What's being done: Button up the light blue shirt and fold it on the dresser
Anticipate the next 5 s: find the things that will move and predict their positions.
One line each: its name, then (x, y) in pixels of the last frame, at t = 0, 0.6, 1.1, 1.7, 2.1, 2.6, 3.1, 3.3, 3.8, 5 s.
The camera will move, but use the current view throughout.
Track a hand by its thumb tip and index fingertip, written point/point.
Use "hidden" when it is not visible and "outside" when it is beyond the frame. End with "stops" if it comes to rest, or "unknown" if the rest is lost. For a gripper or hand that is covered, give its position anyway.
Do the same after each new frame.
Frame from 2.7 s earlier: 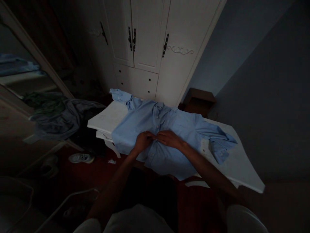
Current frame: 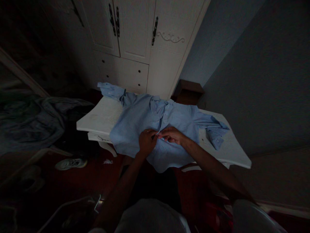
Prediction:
left hand: (157, 134)/(159, 133) (157, 134)/(159, 133) (158, 133)/(158, 134) (156, 133)/(157, 134) (147, 136)/(145, 129) (143, 139)/(141, 129) (134, 139)/(132, 130) (129, 138)/(126, 129) (153, 144)/(153, 135) (150, 142)/(145, 128)
right hand: (160, 135)/(159, 135) (158, 136)/(159, 136) (158, 137)/(160, 137) (157, 136)/(159, 136) (171, 143)/(173, 131) (178, 147)/(179, 135) (152, 145)/(153, 130) (152, 147)/(152, 131) (161, 144)/(162, 130) (163, 120)/(162, 119)

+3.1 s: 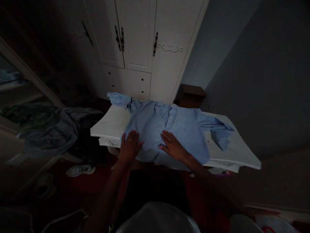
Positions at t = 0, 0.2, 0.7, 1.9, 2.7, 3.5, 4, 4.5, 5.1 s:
left hand: (142, 143)/(140, 134) (138, 142)/(134, 133) (160, 146)/(160, 138) (157, 145)/(152, 131) (165, 127)/(166, 128) (165, 126)/(167, 127) (166, 125)/(166, 125) (168, 131)/(167, 125) (164, 129)/(166, 125)
right hand: (159, 148)/(159, 134) (159, 149)/(159, 134) (168, 147)/(168, 133) (168, 124)/(167, 122) (170, 127)/(164, 125) (168, 127)/(166, 128) stops

